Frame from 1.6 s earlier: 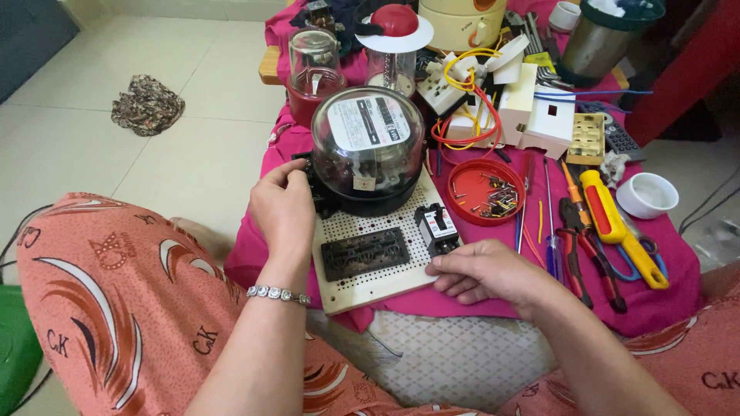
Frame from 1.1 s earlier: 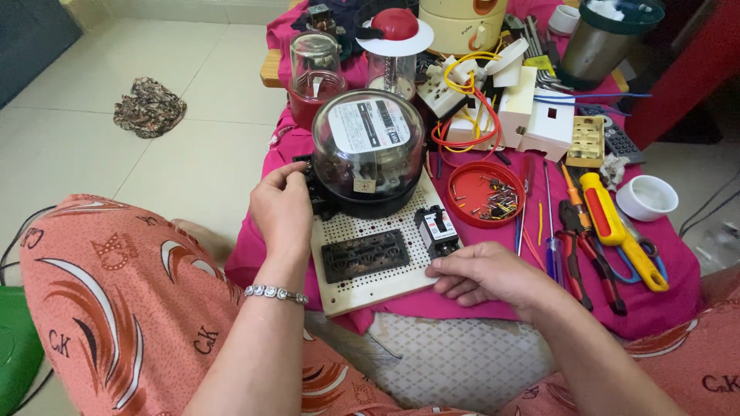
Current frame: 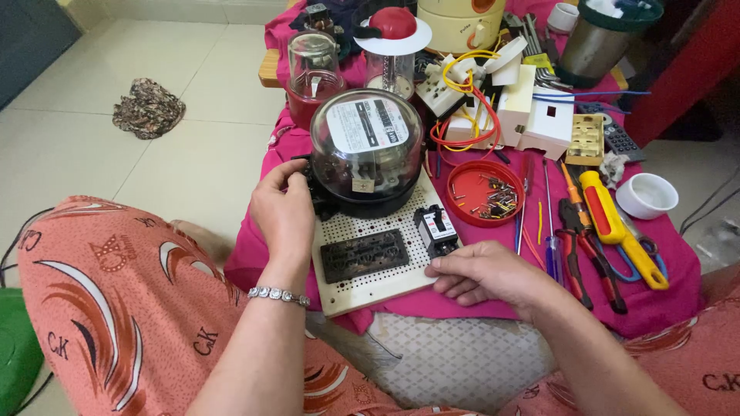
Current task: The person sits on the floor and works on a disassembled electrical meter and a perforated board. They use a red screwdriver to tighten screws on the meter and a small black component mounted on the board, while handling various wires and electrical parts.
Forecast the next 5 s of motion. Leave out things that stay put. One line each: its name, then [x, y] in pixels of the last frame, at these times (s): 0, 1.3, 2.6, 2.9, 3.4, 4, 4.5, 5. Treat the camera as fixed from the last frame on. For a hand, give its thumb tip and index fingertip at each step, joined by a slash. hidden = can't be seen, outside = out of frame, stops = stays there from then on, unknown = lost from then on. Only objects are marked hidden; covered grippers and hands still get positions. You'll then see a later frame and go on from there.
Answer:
red-handled screwdriver: [525, 195] [527, 209] [447, 126] [427, 128] [419, 137] [415, 145] [412, 150] [400, 147]
left hand: [298, 181]/[306, 165] [310, 171]/[306, 168] [319, 172]/[320, 160] [356, 186]/[362, 174] [395, 187]/[396, 170] [406, 191]/[405, 170] [406, 191]/[406, 175] [395, 189]/[396, 176]
right hand: [434, 264]/[433, 278] [524, 255]/[531, 263] [413, 216]/[412, 203] [407, 208]/[407, 196] [405, 216]/[406, 207] [413, 221]/[409, 213] [403, 223]/[405, 214] [401, 129]/[406, 84]

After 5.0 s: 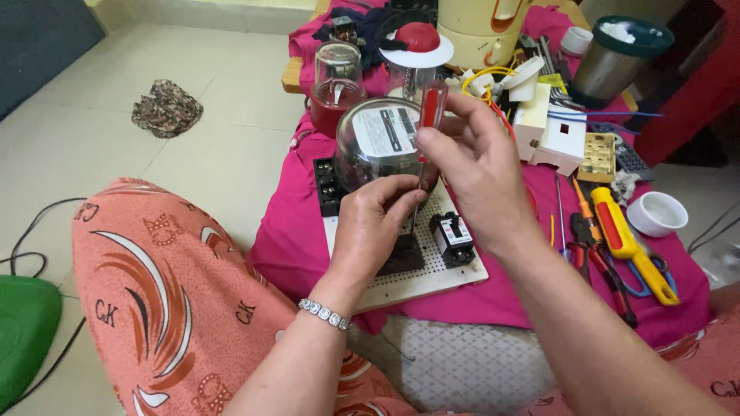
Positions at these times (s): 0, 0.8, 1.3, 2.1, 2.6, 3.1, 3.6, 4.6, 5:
red-handled screwdriver: [428, 156] [418, 175] [412, 188] [414, 189] [412, 157] [409, 125] [414, 155] [411, 137] [413, 141]
left hand: [417, 197]/[418, 184] [412, 202]/[414, 187] [414, 201]/[413, 190] [415, 211]/[417, 202] [420, 205]/[422, 197] [410, 211]/[409, 201] [415, 213]/[415, 209] [418, 216]/[410, 217] [416, 202]/[415, 185]
right hand: [430, 139]/[436, 97] [410, 71]/[404, 102] [401, 66]/[415, 122] [399, 80]/[425, 137] [420, 50]/[402, 117] [384, 133]/[410, 106] [407, 137]/[388, 91] [397, 152]/[413, 127] [414, 157]/[391, 126]

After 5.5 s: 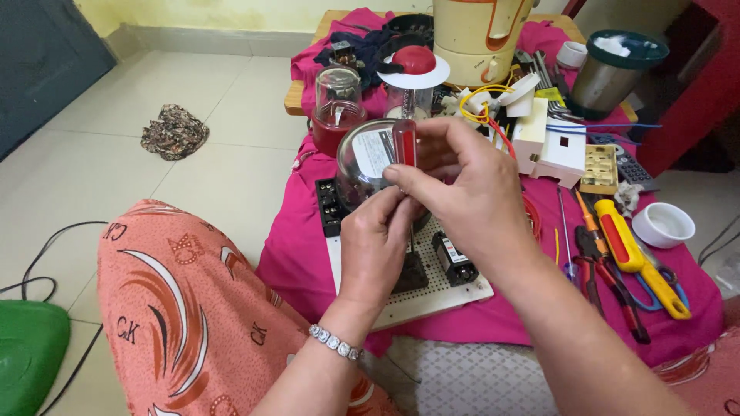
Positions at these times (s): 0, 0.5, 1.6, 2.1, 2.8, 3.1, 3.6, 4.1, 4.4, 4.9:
red-handled screwdriver: [406, 156] [403, 152] [413, 145] [418, 144] [405, 148] [409, 149] [417, 154] [419, 147] [414, 152] [417, 158]
left hand: [414, 202]/[415, 198] [408, 197]/[407, 174] [417, 191]/[419, 177] [422, 191]/[416, 184] [411, 191]/[411, 167] [420, 192]/[416, 184] [417, 192]/[419, 177] stops
right hand: [395, 176]/[409, 135] [404, 173]/[386, 143] [400, 169]/[402, 114] [411, 165]/[422, 145] [411, 166]/[402, 139] [398, 170]/[384, 147] [403, 176]/[410, 132] [415, 165]/[392, 141] [408, 173]/[413, 135] [421, 174]/[405, 150]

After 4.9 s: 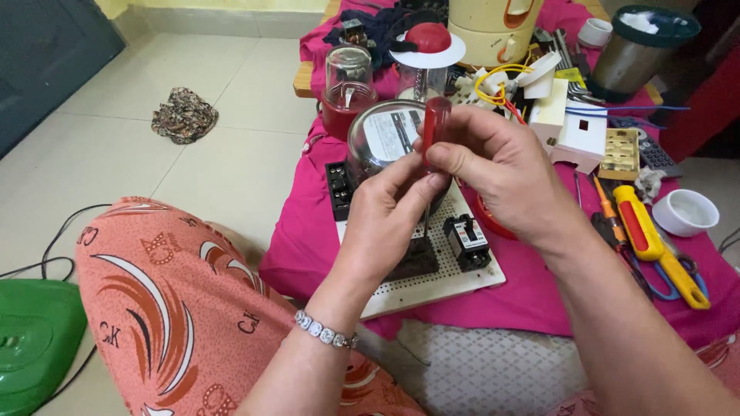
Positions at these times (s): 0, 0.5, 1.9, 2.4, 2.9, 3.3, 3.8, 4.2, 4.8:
left hand: [436, 182]/[436, 155] [441, 178]/[432, 164] [425, 188]/[425, 159] [424, 189]/[421, 158] [434, 193]/[428, 202] [424, 204]/[425, 193] [422, 198]/[421, 186] [425, 208]/[427, 196] [434, 204]/[430, 190]
right hand: [438, 155]/[422, 130] [425, 156]/[426, 120] [397, 73]/[392, 92] [408, 73]/[390, 87] [389, 63]/[360, 111] [411, 68]/[397, 95] [375, 92]/[372, 108] [383, 87]/[390, 122] [417, 41]/[408, 135]

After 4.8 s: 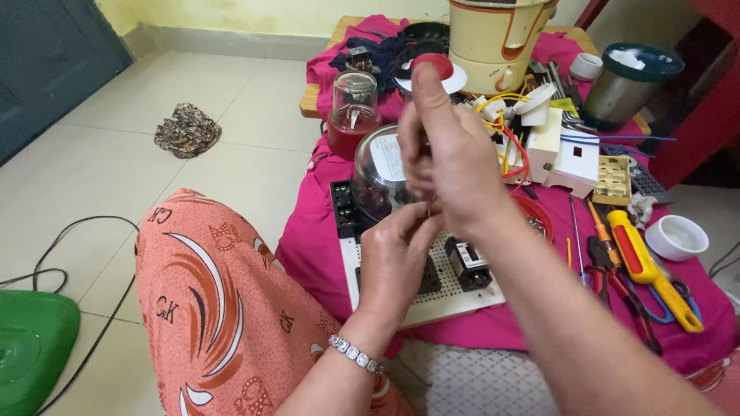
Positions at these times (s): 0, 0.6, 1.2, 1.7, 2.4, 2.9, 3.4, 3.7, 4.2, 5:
red-handled screwdriver: hidden hidden [427, 144] [427, 143] [427, 140] [417, 142] [424, 148] [416, 156] [408, 146] [434, 155]
left hand: [439, 223]/[435, 210] [432, 218]/[438, 213] [422, 232]/[420, 227] [427, 224]/[426, 209] [428, 229]/[427, 215] [431, 231]/[428, 219] [431, 237]/[428, 231] [427, 236]/[426, 225] [435, 232]/[433, 222] [444, 246]/[441, 231]
right hand: [433, 75]/[421, 158] [411, 109]/[405, 142] [397, 126]/[402, 129] [398, 116]/[402, 114] [390, 122]/[393, 126] [380, 136]/[386, 116] [384, 136]/[389, 170] [382, 152]/[404, 123] [388, 161]/[381, 102] [429, 170]/[423, 136]

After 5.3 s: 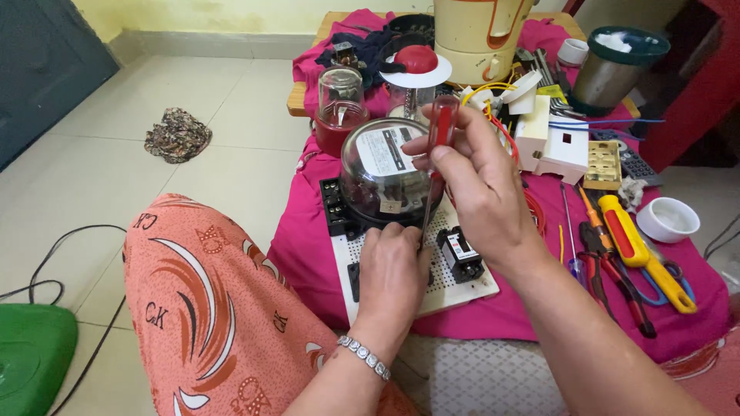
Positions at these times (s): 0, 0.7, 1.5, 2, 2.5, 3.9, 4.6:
red-handled screwdriver: [437, 168] [445, 154] [461, 165] [472, 166] [576, 149] [550, 209] [564, 239]
left hand: [425, 251]/[419, 245] [427, 252]/[416, 249] [425, 257]/[420, 247] [430, 251]/[418, 250] [443, 241]/[431, 236] [424, 224]/[429, 217] [382, 221]/[383, 220]
right hand: [443, 152]/[424, 111] [432, 160]/[430, 112] [444, 178]/[449, 116] [466, 178]/[466, 111] [580, 134]/[607, 97] [534, 223]/[547, 234] [534, 201]/[531, 209]

